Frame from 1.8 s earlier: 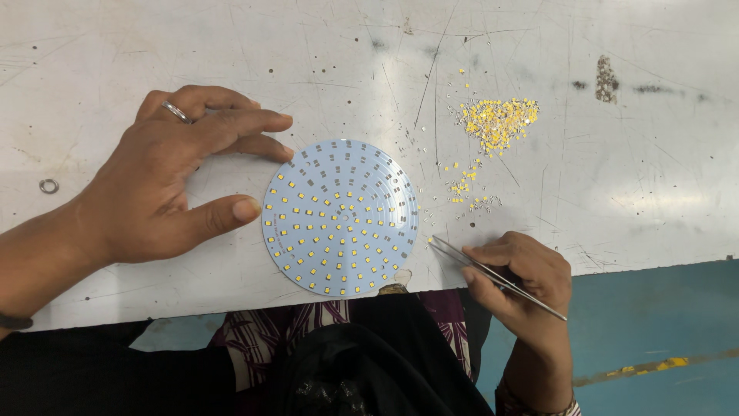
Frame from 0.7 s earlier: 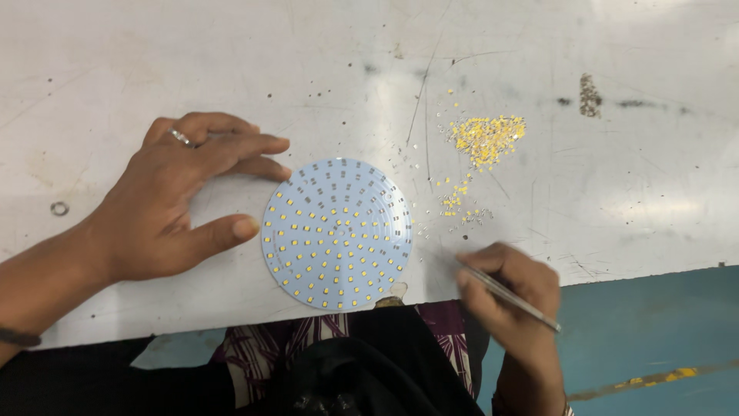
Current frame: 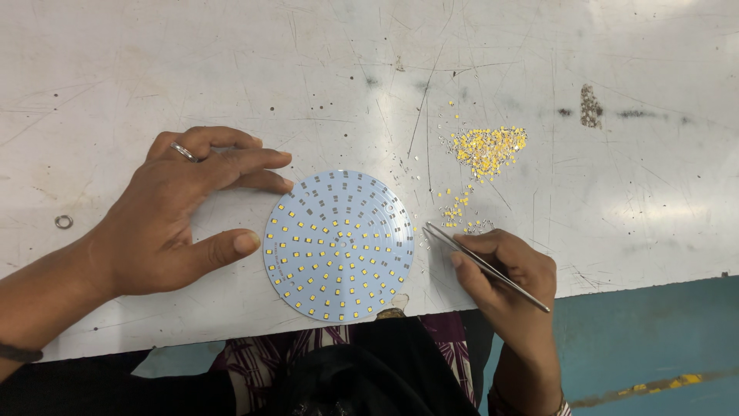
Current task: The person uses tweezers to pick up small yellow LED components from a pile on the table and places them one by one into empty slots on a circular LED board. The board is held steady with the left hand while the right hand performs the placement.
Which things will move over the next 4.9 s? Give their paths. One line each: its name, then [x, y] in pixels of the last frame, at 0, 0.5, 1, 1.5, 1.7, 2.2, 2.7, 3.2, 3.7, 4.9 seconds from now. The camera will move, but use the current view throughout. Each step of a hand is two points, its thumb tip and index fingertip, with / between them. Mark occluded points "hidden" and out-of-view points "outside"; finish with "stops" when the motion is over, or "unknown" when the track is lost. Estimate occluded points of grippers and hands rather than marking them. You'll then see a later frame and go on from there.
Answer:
metal tweezers: [487, 268] [481, 268] [554, 245] [537, 250] [451, 284] [377, 275] [421, 285] [498, 248] [488, 248] [464, 300]
round pale blue LED board: [338, 246] [338, 246] [335, 249] [332, 245] [323, 251] [317, 257] [331, 254] [344, 255] stops
right hand: [451, 256]/[460, 241] [448, 256]/[457, 242] [569, 250]/[553, 258] [566, 263]/[539, 269] [422, 266]/[426, 257] [344, 256]/[355, 249] [392, 258]/[403, 250] [473, 227]/[482, 225] [458, 231]/[470, 223] [429, 294]/[438, 278]

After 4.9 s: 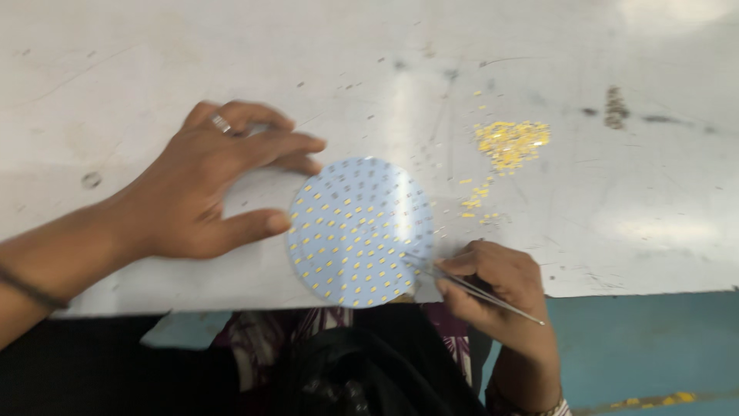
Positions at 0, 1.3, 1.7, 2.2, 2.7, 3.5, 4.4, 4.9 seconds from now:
metal tweezers: [476, 290] [524, 249] [497, 277] [495, 275] [525, 261] [523, 269] [522, 285] [517, 263]
right hand: [441, 281]/[451, 267] [483, 234]/[485, 225] [458, 273]/[465, 260] [462, 270]/[469, 258] [493, 246]/[501, 234] [487, 259]/[495, 247] [478, 267]/[482, 255] [483, 248]/[491, 237]

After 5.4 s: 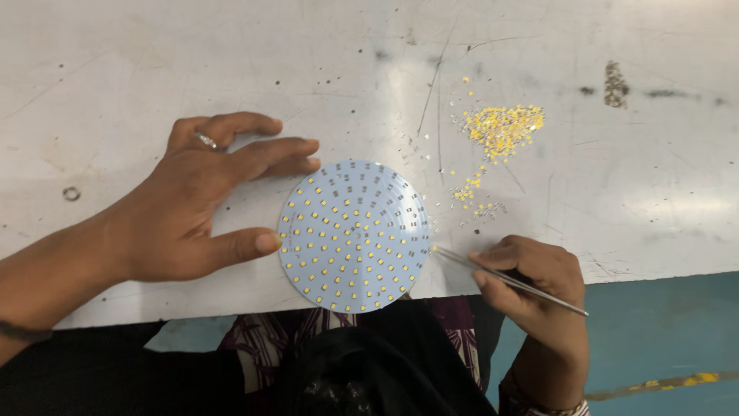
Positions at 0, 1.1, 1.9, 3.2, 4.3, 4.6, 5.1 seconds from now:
metal tweezers: [512, 282] [525, 262] [524, 269] [539, 263] [532, 273] [503, 276] [543, 306]
left hand: [279, 246]/[307, 144] [281, 246]/[307, 150] [281, 247]/[307, 155] [286, 249]/[311, 154] [286, 243]/[314, 154] [288, 247]/[314, 158] [262, 188]/[266, 109]
right hand: [473, 273]/[479, 259] [494, 241]/[502, 232] [487, 261]/[497, 248] [505, 245]/[513, 238] [489, 263]/[498, 254] [468, 275]/[475, 262] [521, 301]/[511, 290]

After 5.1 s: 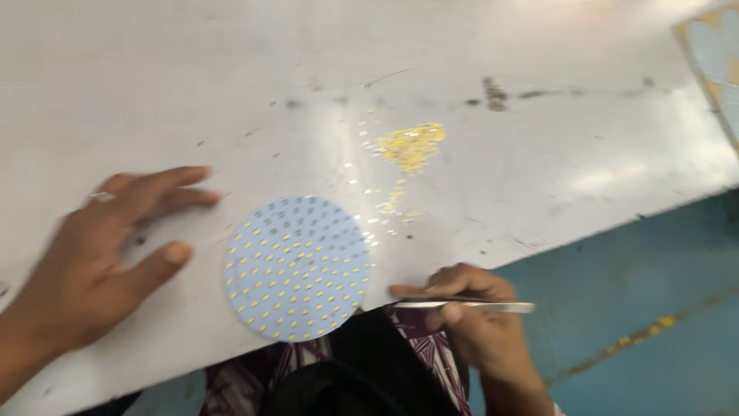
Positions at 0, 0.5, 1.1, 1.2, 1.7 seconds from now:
metal tweezers: [462, 305] [356, 320] [470, 288] [432, 296] [525, 77]
round pale blue LED board: [298, 268] [214, 265] [251, 242] [251, 244] [259, 244]
left hand: [190, 244]/[189, 172] [93, 211]/[104, 171] [178, 194]/[162, 142] [179, 196]/[159, 141] [163, 177]/[159, 150]
right hand: [443, 304]/[435, 296] [343, 333]/[341, 319] [451, 291]/[426, 279] [424, 300]/[396, 293] [508, 68]/[490, 45]

